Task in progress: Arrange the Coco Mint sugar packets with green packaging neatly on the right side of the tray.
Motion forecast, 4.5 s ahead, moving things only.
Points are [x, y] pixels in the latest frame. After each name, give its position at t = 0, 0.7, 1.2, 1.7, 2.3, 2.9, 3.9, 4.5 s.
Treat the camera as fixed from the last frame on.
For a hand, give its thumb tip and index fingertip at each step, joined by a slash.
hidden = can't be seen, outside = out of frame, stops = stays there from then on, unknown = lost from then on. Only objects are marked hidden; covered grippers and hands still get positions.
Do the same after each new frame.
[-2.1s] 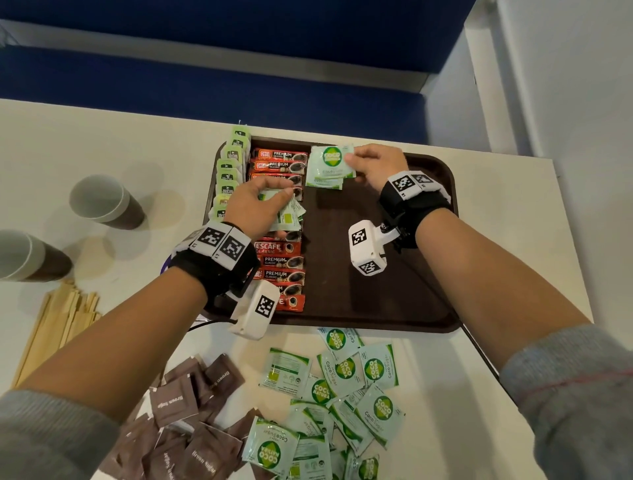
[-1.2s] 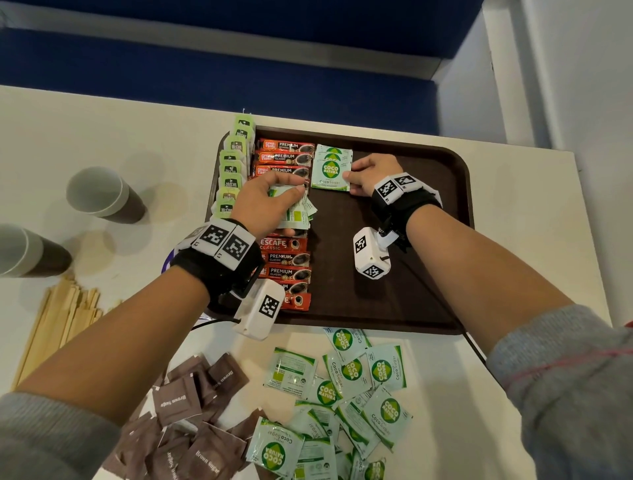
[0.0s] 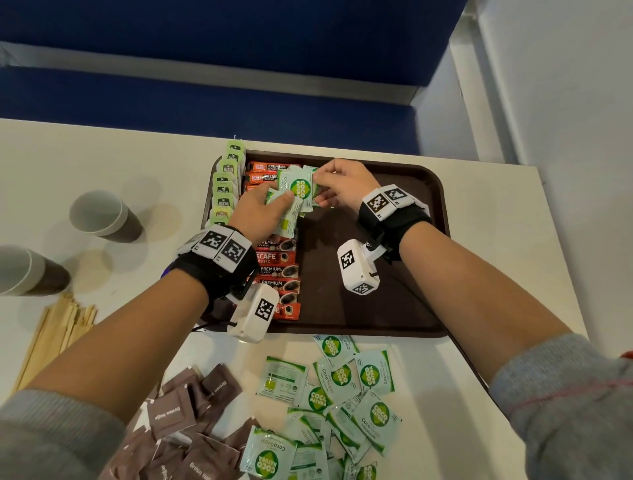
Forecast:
bunch of green sugar packets: [286, 213] [275, 211] [271, 214] [272, 218] [276, 220] [280, 221] [282, 228] [304, 237]
green Coco sugar packet: [300, 188] [314, 187] [319, 197] [315, 201] [315, 207] [320, 221] stops
green Coco sugar packet: hidden [278, 182] [275, 186] [275, 190] [281, 193] [304, 194] [318, 216] [316, 214]
left hand: [294, 190]/[288, 186] [275, 186]/[279, 195] [271, 190]/[276, 197] [273, 193]/[277, 196] [286, 193]/[284, 200] [293, 200]/[291, 187] [288, 202]/[288, 198] [309, 204]/[304, 205]
right hand: [312, 177]/[314, 179] [325, 180]/[323, 179] [331, 201]/[335, 197] [328, 203]/[335, 197] [329, 193]/[338, 190] [295, 196]/[294, 176] [323, 225]/[331, 205] [326, 219]/[321, 205]

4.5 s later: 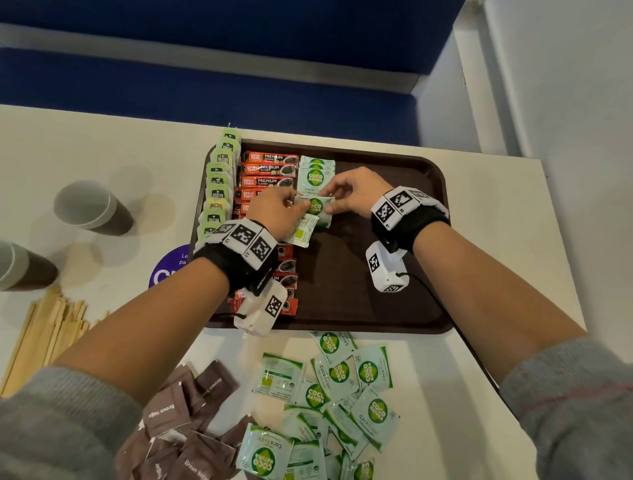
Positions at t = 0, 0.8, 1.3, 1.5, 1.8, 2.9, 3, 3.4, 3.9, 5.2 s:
bunch of green sugar packets: [302, 231] [292, 230] [294, 230] [295, 230] [296, 227] hidden hidden hidden [304, 216] [306, 219]
green Coco sugar packet: [324, 220] [320, 189] [316, 187] [319, 193] [327, 207] stops
left hand: [307, 197]/[301, 197] [299, 199]/[291, 212] [301, 199]/[294, 214] [303, 197]/[296, 209] [301, 193]/[297, 203] [304, 190]/[301, 182] [305, 190]/[299, 179] [309, 191]/[299, 173] [312, 186]/[304, 171] [316, 188]/[312, 178]
right hand: [325, 212]/[320, 198] [324, 204]/[332, 181] [322, 199]/[334, 175] [325, 199]/[337, 174] [322, 178]/[329, 181] [340, 189]/[335, 178] [335, 185]/[334, 177] [321, 211]/[331, 181] [321, 211]/[331, 182] [324, 217]/[330, 193]

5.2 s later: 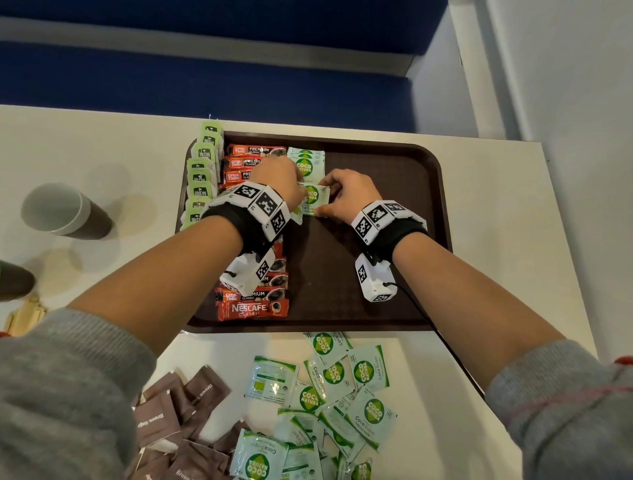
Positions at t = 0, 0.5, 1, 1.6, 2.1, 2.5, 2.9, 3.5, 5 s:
bunch of green sugar packets: [296, 215] [293, 212] [289, 198] [263, 197] [267, 204] [290, 222] [290, 220] [289, 220] [289, 226]
green Coco sugar packet: [315, 203] [315, 203] [315, 203] [301, 195] [305, 186] [305, 177] stops
green Coco sugar packet: [313, 197] [311, 201] [319, 173] [280, 165] [285, 176] [309, 197] [310, 195] [308, 199] [310, 205]
left hand: [305, 182]/[300, 171] [300, 183]/[290, 182] [303, 169]/[298, 169] [266, 164]/[260, 171] [271, 171]/[266, 180] [297, 202]/[282, 207] [296, 192]/[288, 198] [297, 185]/[286, 185] [301, 197]/[293, 174]
right hand: [314, 212]/[320, 186] [322, 213]/[325, 192] [326, 198]/[333, 182] [311, 207]/[316, 181] [311, 194]/[320, 167] [322, 191]/[327, 172] [312, 208]/[320, 181] [316, 210]/[319, 180] [307, 223]/[314, 188]

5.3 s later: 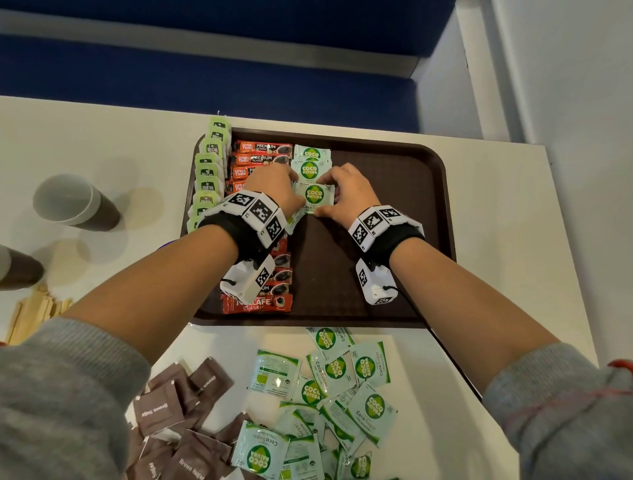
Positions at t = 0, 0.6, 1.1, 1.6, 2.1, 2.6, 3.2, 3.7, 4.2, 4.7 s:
bunch of green sugar packets: [295, 220] hidden hidden [300, 201] [297, 199] [295, 197] [272, 193] [295, 195] [308, 187] [309, 191]
green Coco sugar packet: [315, 196] [328, 200] [330, 201] [331, 198] [322, 187] [319, 195] [307, 203] [311, 210] stops
left hand: [302, 194]/[296, 173] [303, 200]/[302, 177] [305, 205]/[303, 178] [310, 183]/[305, 180] [296, 174]/[306, 173] [304, 169]/[299, 161] [284, 162]/[273, 159] [305, 165]/[289, 152] [303, 187]/[300, 161] [305, 192]/[300, 161]
right hand: [313, 213]/[318, 184] [328, 211]/[330, 198] [328, 211]/[329, 201] [328, 204]/[334, 190] [319, 195]/[323, 180] [317, 197]/[322, 191] [312, 209]/[321, 188] [293, 186]/[302, 187] [297, 205]/[303, 190] [310, 190]/[316, 183]

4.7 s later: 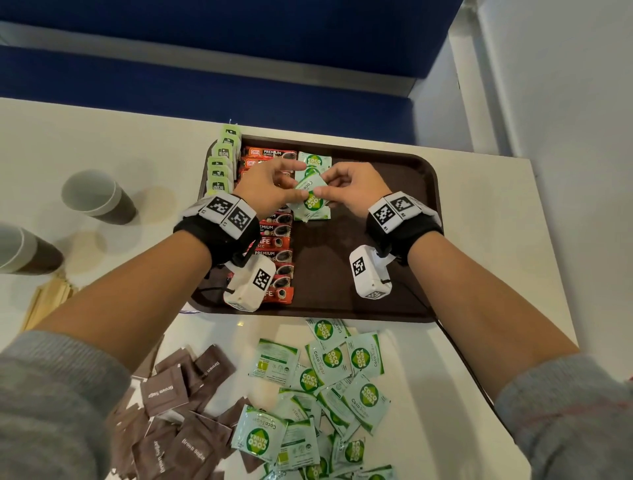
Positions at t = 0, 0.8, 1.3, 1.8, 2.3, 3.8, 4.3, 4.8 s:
bunch of green sugar packets: [312, 192] [320, 224] [316, 219] [311, 214] [313, 224] stops
left hand: [308, 192]/[303, 165] [299, 190]/[297, 176] [297, 195]/[309, 181] [295, 189]/[308, 180] [299, 177]/[303, 158] [294, 206]/[294, 190] [316, 280]/[315, 268] [327, 353]/[322, 334]
right hand: [312, 191]/[318, 185] [326, 217]/[323, 210] [326, 214]/[330, 202] [321, 211]/[327, 198] [328, 191]/[336, 177] [321, 227]/[333, 201] [325, 273]/[327, 262] [370, 370]/[358, 334]

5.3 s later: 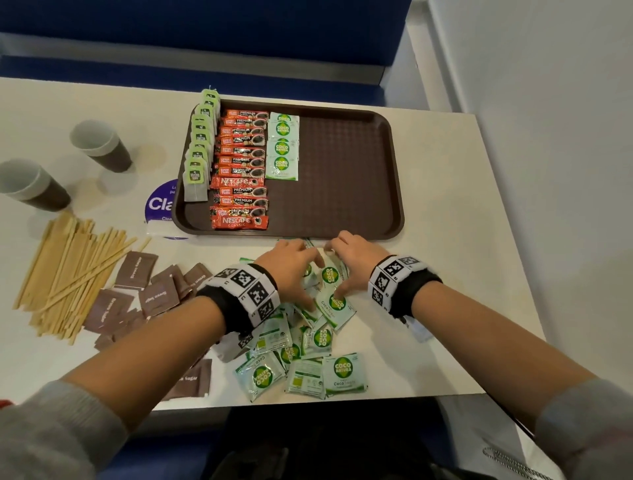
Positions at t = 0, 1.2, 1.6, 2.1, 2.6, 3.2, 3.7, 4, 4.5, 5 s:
green Coco sugar packet: hidden [366, 248] [371, 238] [384, 210] [361, 182] [313, 168] [284, 168] stops
green Coco sugar packet: hidden [349, 271] [356, 265] [360, 234] [331, 199] [258, 176] [229, 160] [232, 162] [238, 162] [259, 159]
handful of green sugar packets: [311, 277] [325, 272] [330, 266] [319, 240] [305, 209] [249, 187] [218, 168] [221, 170] [226, 172] [237, 169]
left hand: [316, 308]/[320, 265] [317, 286]/[324, 254] [323, 260]/[327, 249] [332, 250]/[334, 248] [314, 207]/[321, 187] [265, 175]/[256, 165] [234, 157]/[225, 149] [238, 158]/[227, 150] [243, 158]/[233, 151] [251, 144]/[249, 147]
right hand: [333, 299]/[326, 251] [356, 262]/[358, 254] [361, 254]/[364, 243] [371, 226]/[372, 216] [343, 197]/[346, 181] [314, 159]/[319, 166] [290, 172]/[295, 171] [289, 176]/[302, 165] [292, 165]/[307, 159] [261, 151]/[257, 146]

